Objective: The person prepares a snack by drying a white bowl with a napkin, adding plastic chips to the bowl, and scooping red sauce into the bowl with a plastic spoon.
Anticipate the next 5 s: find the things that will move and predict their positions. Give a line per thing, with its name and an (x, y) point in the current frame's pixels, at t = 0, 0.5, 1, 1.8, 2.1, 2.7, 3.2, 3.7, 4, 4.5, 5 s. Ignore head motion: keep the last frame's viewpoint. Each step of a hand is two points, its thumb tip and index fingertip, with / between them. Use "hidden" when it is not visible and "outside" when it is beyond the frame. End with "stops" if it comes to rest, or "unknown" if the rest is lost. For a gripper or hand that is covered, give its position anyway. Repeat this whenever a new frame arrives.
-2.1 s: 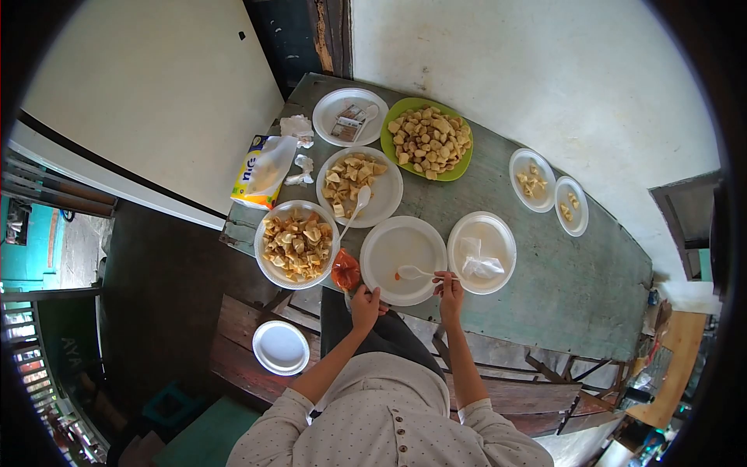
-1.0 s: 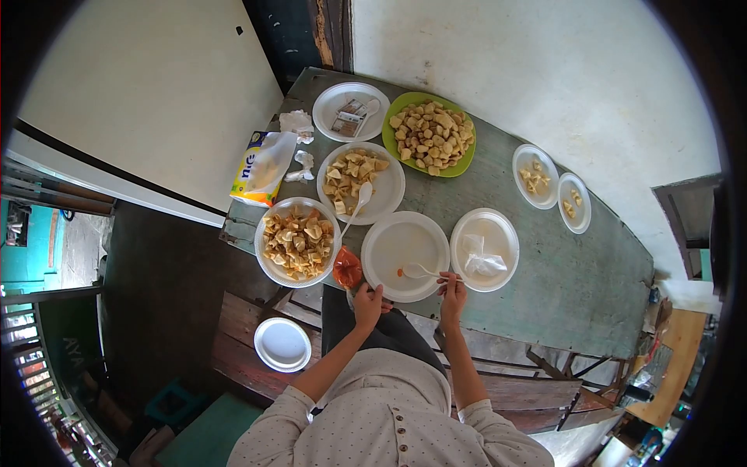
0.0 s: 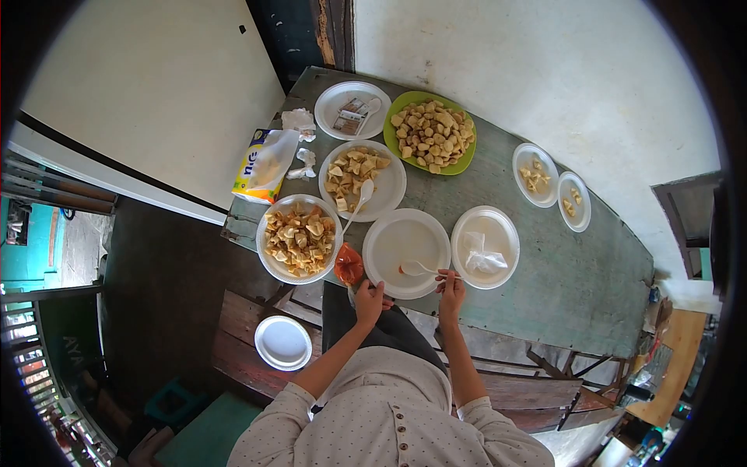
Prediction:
white plastic spoon: (427, 271) (427, 271) (425, 270) (442, 268) (431, 270) (444, 266) (448, 267) (423, 275) (452, 266) (446, 266) (427, 270)

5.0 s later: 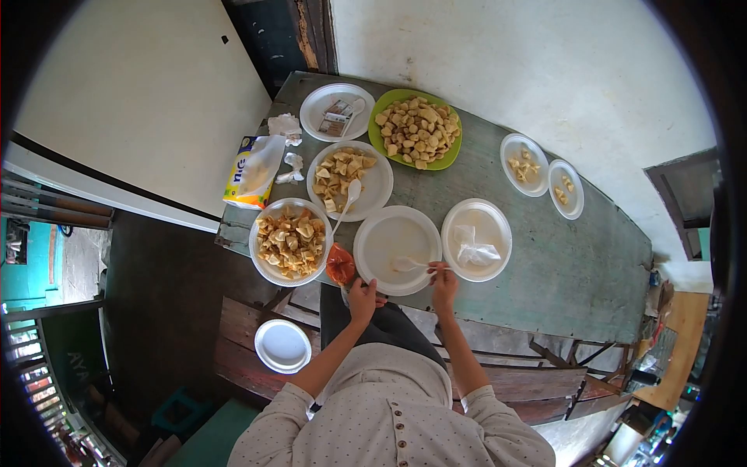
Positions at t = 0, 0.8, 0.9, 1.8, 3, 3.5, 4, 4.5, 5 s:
white plastic spoon: (418, 265) (444, 259) (431, 262) (446, 259) (445, 258) (448, 256) (448, 255) (438, 259) (446, 256)
right hand: (439, 263)/(428, 267) (464, 259)/(453, 261) (453, 262)/(442, 264) (462, 258)/(451, 261) (463, 259)/(453, 260) (468, 258)/(457, 259) (465, 256)/(455, 257) (455, 258)/(446, 260) (462, 257)/(452, 259)

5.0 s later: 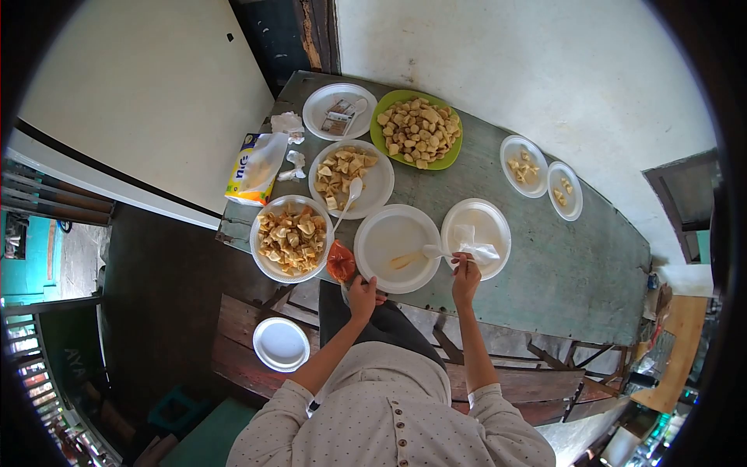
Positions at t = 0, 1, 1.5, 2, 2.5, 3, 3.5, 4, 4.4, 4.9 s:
white plastic spoon: (446, 255) (448, 253) (444, 256) (440, 258) (447, 254) (424, 265) (416, 265) (411, 267) (442, 257) (310, 276)
right hand: (462, 255)/(452, 257) (462, 254)/(453, 255) (460, 256)/(452, 257) (456, 260)/(450, 260) (460, 257)/(453, 257) (443, 265)/(434, 268) (434, 264)/(425, 267) (430, 266)/(422, 268) (461, 259)/(451, 258) (345, 287)/(334, 279)

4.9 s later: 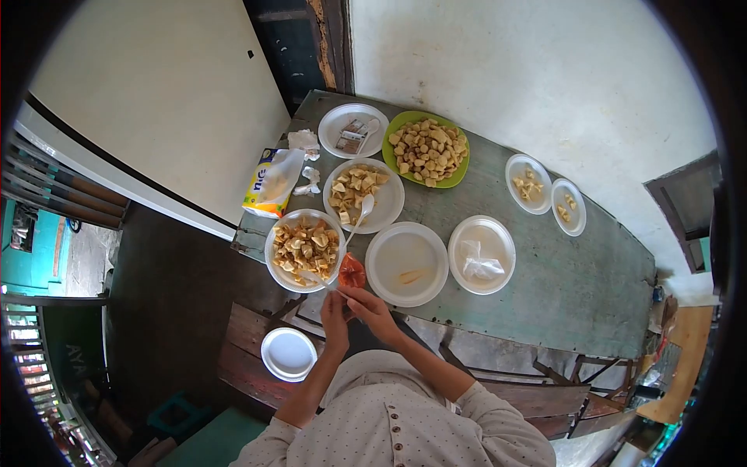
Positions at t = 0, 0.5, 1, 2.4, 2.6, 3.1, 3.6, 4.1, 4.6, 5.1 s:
plastic bag of red sauce: (351, 272) (350, 274) (351, 279) (419, 283) (417, 284) stops
left hand: (338, 294)/(350, 290) (332, 283)/(333, 285) (315, 292)/(323, 292) (336, 291)/(338, 295) stops
right hand: (357, 295)/(346, 288) (359, 278)/(362, 269) (358, 283)/(360, 279) (417, 291)/(416, 276) (414, 288)/(415, 274) (411, 290)/(411, 276) stops

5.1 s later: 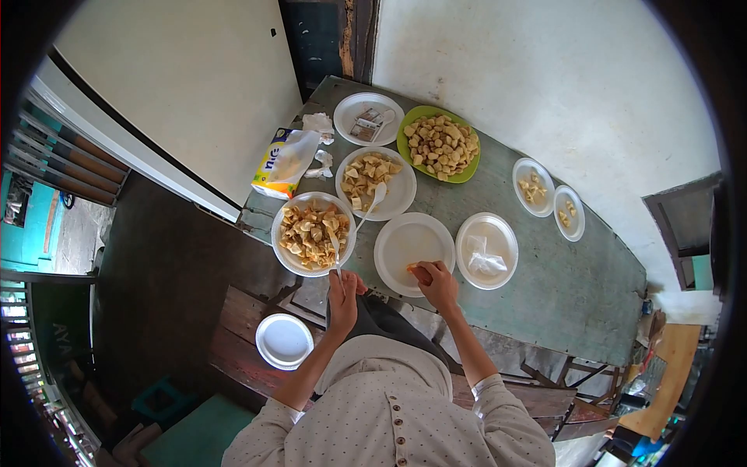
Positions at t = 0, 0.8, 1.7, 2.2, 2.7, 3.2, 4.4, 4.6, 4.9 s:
white plastic spoon: (337, 257) (339, 258) (327, 273) (338, 267) (333, 265) (374, 252) (369, 271) stops
plastic bag of red sauce: (421, 276) (425, 275) (374, 268) (452, 259) (447, 247) (451, 269) (422, 285) stops
left hand: (349, 275)/(353, 278) (354, 277)/(353, 282) (369, 276)/(344, 268) (379, 278)/(358, 274) (368, 283)/(350, 277) (393, 276)/(374, 262) (376, 291)/(362, 274) stops
right hand: (421, 277)/(421, 266) (424, 279)/(426, 266) (400, 263)/(384, 244) (465, 245)/(452, 243) (444, 253)/(447, 240) (447, 273)/(450, 259) (420, 289)/(422, 275) stops

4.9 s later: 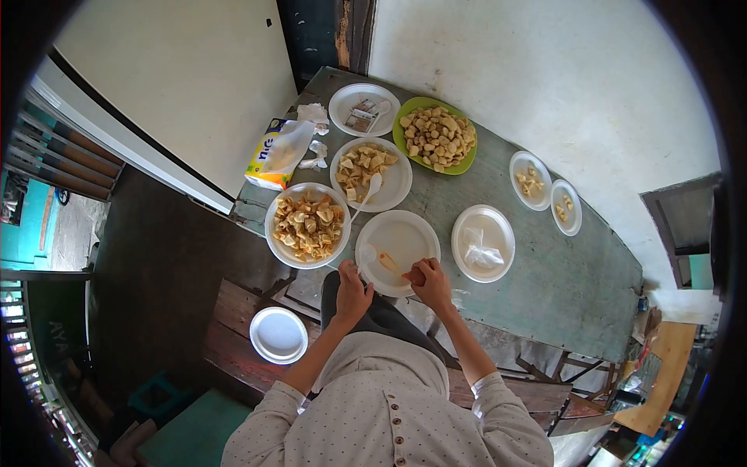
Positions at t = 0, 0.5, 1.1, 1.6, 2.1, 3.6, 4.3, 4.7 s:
white plastic spoon: (364, 263) (363, 263) (363, 261) (362, 262) (362, 262) (353, 256) (320, 232) (327, 224)
plastic bag of red sauce: (416, 277) (415, 276) (416, 276) (416, 276) (416, 276) (415, 282) (356, 230) (358, 233)
left hand: (371, 286)/(356, 267) (369, 285)/(356, 267) (370, 284)/(356, 266) (369, 285)/(355, 266) (369, 284)/(355, 266) (377, 278)/(358, 263) (351, 238)/(317, 224) (356, 240)/(339, 234)
right hand: (413, 280)/(416, 268) (413, 279)/(415, 267) (415, 280)/(417, 267) (415, 281)/(416, 265) (416, 280)/(417, 265) (422, 279)/(410, 271) (368, 231)/(362, 217) (371, 234)/(368, 226)

